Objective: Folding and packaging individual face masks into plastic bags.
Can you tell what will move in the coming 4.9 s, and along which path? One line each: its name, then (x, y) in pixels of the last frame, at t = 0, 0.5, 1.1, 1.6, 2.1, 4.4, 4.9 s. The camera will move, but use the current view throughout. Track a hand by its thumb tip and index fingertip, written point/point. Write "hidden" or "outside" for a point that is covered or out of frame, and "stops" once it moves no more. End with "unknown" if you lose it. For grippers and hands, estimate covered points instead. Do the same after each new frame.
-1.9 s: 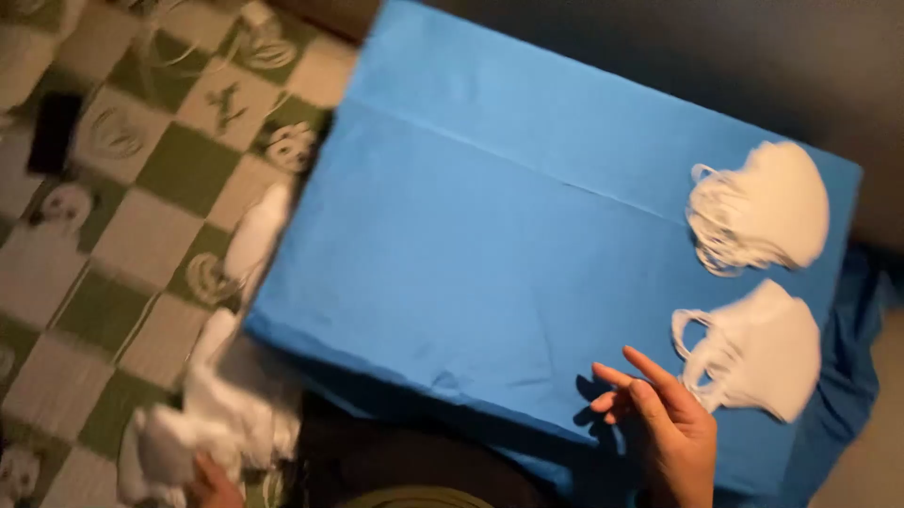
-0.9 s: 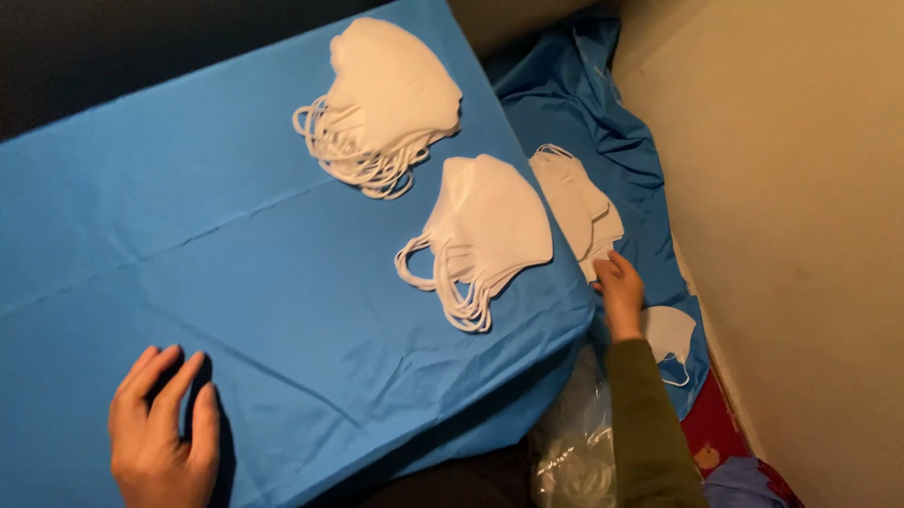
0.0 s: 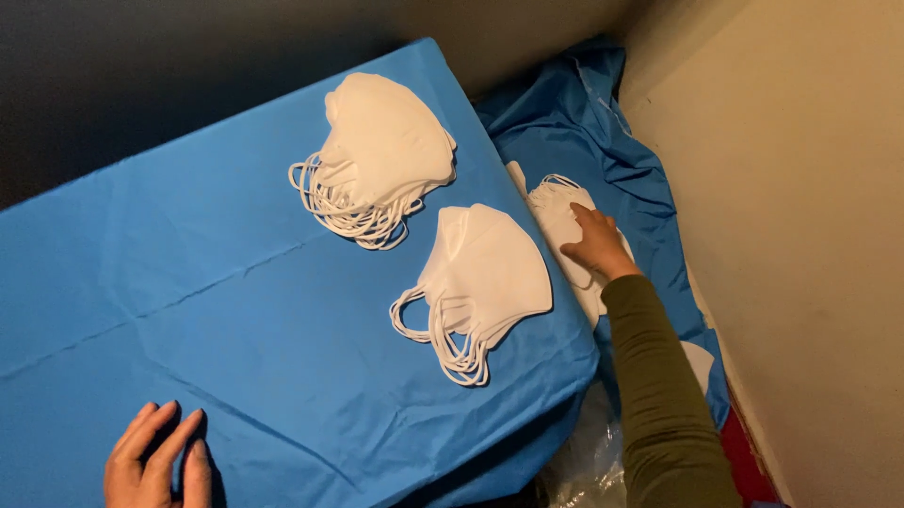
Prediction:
bunch of white face masks: (565, 226) (564, 216) (577, 223) (625, 211) (509, 338) (468, 304) (468, 304)
bunch of white face masks: hidden hidden hidden hidden hidden (558, 258) (617, 256)
left hand: (202, 451)/(195, 424) (206, 453)/(202, 426) (214, 454)/(209, 425) (205, 456)/(199, 428) (213, 456)/(210, 429) (129, 410)/(134, 393) (184, 446)/(177, 429)
right hand: (562, 253)/(571, 205) (556, 249)/(555, 222) (585, 265)/(594, 245) (667, 245)/(669, 227) (544, 361)/(544, 372) (563, 274)/(580, 265) (658, 267)/(664, 246)

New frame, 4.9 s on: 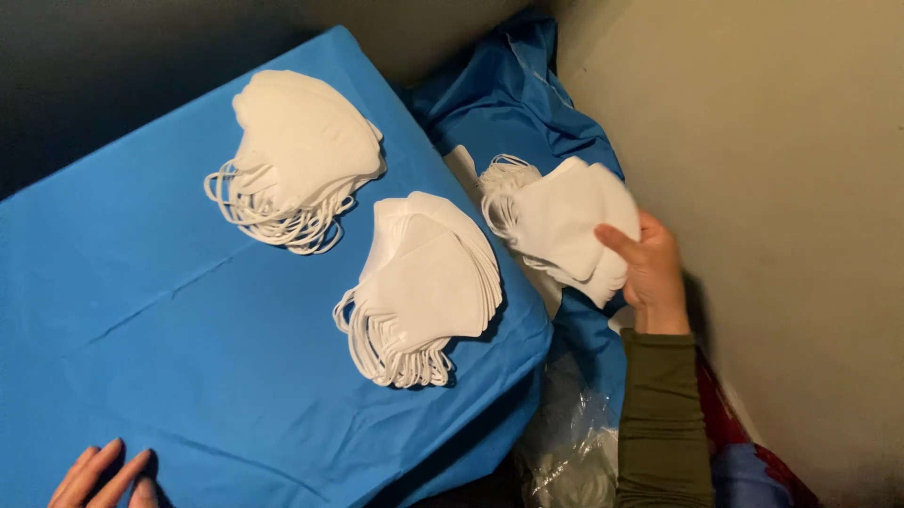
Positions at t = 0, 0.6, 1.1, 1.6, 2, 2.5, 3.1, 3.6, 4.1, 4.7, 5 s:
bunch of white face masks: (565, 226) (465, 303) (555, 265) (662, 296) (557, 302) (379, 378) (250, 374) (261, 368) (223, 380) (295, 137) (289, 140)
small bunch of white face masks: hidden hidden (316, 335) (410, 285) (403, 274) stops
left hand: (148, 474)/(138, 457) (385, 387)/(329, 287) (292, 374)/(286, 359) (447, 339)/(442, 326) (437, 362)/(419, 325) (372, 396)/(359, 384) (232, 400)/(223, 398) (234, 388)/(216, 370) (206, 400)/(200, 411) (319, 161)/(315, 149) (279, 247)/(256, 207)
right hand: (604, 232)/(610, 211) (504, 309)/(499, 255) (591, 267)/(595, 225) (698, 299)/(713, 258) (589, 302)/(586, 245) (399, 331)/(363, 309) (318, 365)/(289, 295) (314, 354)/(266, 313) (494, 292)/(497, 242) (592, 316)/(592, 291) (582, 294)/(583, 280)

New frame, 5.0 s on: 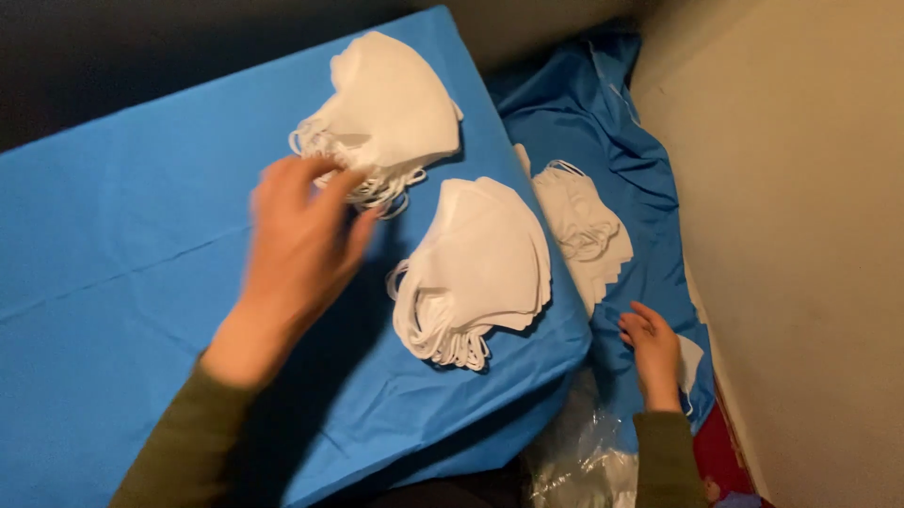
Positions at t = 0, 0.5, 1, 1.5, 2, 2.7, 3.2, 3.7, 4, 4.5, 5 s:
bunch of white face masks: hidden (578, 226) (570, 217) (613, 230) (619, 369) (557, 429) (508, 357) (466, 397) (458, 394) (458, 394) (439, 407)
left hand: (372, 214)/(363, 171) (198, 353)/(201, 341) (217, 356)/(214, 341) (223, 356)/(221, 343) (486, 426)/(505, 364) (499, 436)/(496, 351) (462, 383)/(468, 314) (425, 433)/(445, 404) (419, 417)/(443, 360) (404, 401)/(446, 376) (397, 367)/(438, 388)
right hand: (630, 319)/(633, 305) (597, 235)/(613, 221) (566, 213)/(568, 212) (631, 238)/(642, 227) (674, 405)/(676, 382) (596, 416)/(597, 378) (552, 393)/(582, 320) (516, 420)/(527, 367) (497, 412)/(507, 346) (497, 412)/(505, 348) (483, 401)/(482, 379)

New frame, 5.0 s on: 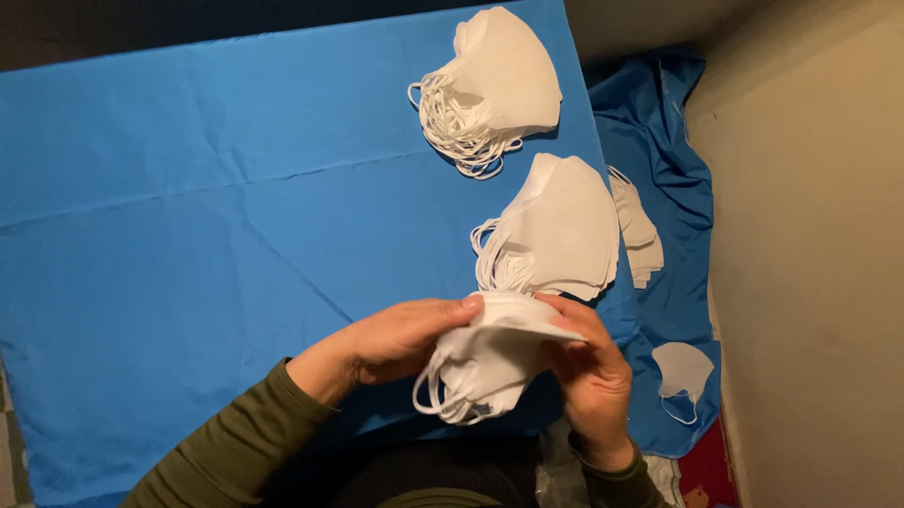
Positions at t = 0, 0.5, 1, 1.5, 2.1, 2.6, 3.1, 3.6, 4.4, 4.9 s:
bunch of white face masks: (497, 350) (512, 341) (513, 357) (501, 360) (580, 274) (544, 245) (544, 245) (544, 245) (544, 245) hidden
bunch of white face masks: (631, 212) (631, 212) (631, 212) (631, 212) (631, 212) (631, 212) (606, 211) (642, 212) (768, 241) (598, 310)
left hand: (470, 304)/(495, 335) (516, 310)/(479, 339) (506, 331)/(532, 328) (477, 289)/(507, 314) (515, 317)/(518, 278) (464, 301)/(452, 258) (416, 305)/(423, 283) (424, 312)/(434, 291) (425, 313)/(439, 293) (413, 310)/(427, 285)
right hand: (540, 350)/(548, 325) (549, 364)/(542, 334) (549, 334)/(556, 292) (547, 351)/(536, 288) (642, 291)/(639, 244) (698, 255)/(713, 227) (632, 233)/(621, 234) (664, 220)/(659, 217) (820, 292)/(826, 215) (636, 298)/(625, 234)

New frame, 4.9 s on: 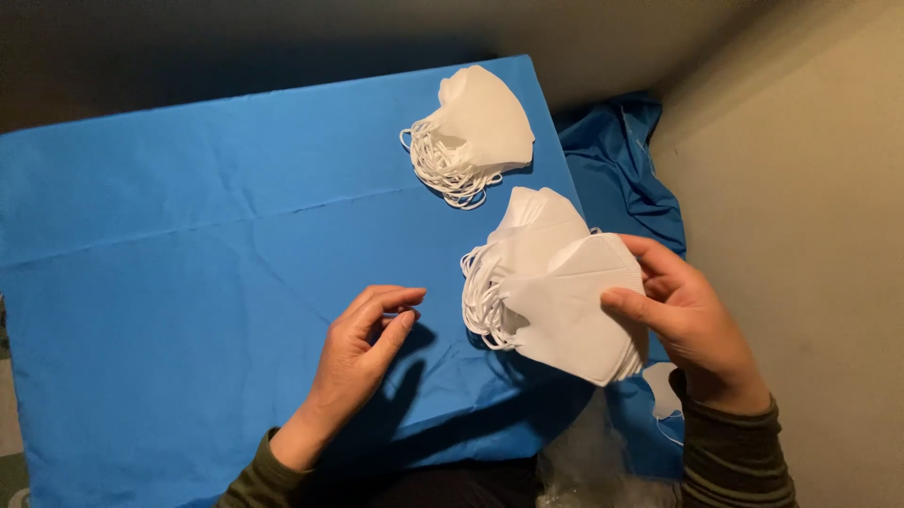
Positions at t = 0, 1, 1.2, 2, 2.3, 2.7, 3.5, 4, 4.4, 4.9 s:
bunch of white face masks: (572, 306) (538, 275) (542, 255) stops
single white face mask: hidden hidden hidden hidden (563, 240) (569, 233) (495, 299) (309, 250) (312, 254) (317, 257)
left hand: (410, 322)/(423, 299) (326, 406)/(328, 376) (329, 409)/(332, 384) (329, 415)/(335, 391) (326, 412)/(334, 389) (327, 407)/(333, 382) (323, 419)/(284, 302) (233, 272)/(225, 254) (245, 278)/(233, 258) (238, 279)/(234, 262)
right hand: (610, 300)/(597, 246) (562, 286)/(599, 249) (563, 269)/(596, 241) (566, 263)/(605, 239) (568, 265)/(604, 238) (578, 261)/(614, 233) (552, 326)/(555, 281) (346, 257)/(333, 232) (354, 274)/(345, 244) (584, 257)/(620, 220)

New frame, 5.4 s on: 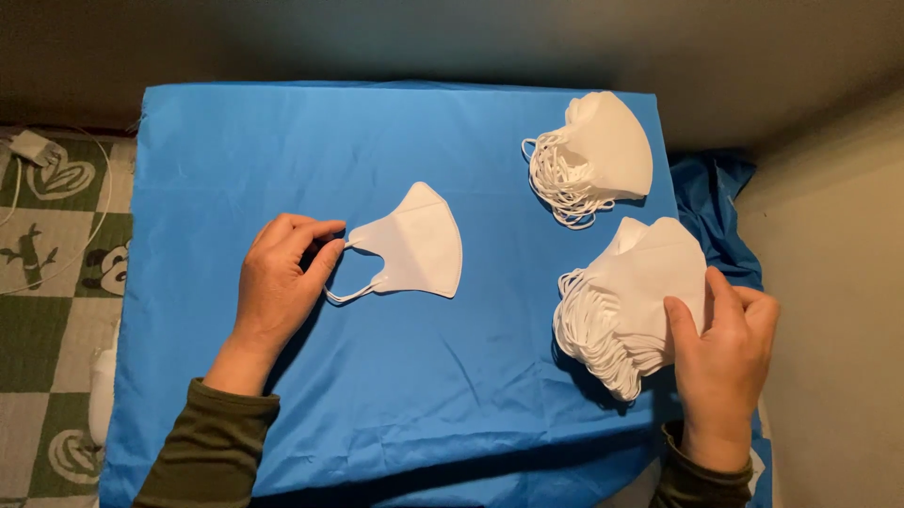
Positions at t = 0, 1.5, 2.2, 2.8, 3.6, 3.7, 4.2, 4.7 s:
single white face mask: (658, 279) (400, 242) (407, 236) (422, 240) (398, 240) (398, 240) hidden hidden
single white face mask: hidden (644, 282) (644, 282) (670, 285) (592, 298) (513, 283) (404, 240) (411, 240)
left hand: (339, 246)/(341, 229) (336, 245)/(340, 216) (344, 271)/(340, 226) (351, 257)/(344, 226) (370, 270)/(362, 217) (379, 317)/(377, 220) (341, 254)/(347, 222) (350, 268)/(352, 231)
right hand: (672, 304)/(712, 275) (448, 248)/(449, 206) (453, 256)/(456, 224) (674, 310)/(725, 275) (650, 342)/(655, 305) (565, 319)/(569, 270) (454, 245)/(452, 209) (453, 248)/(450, 223)

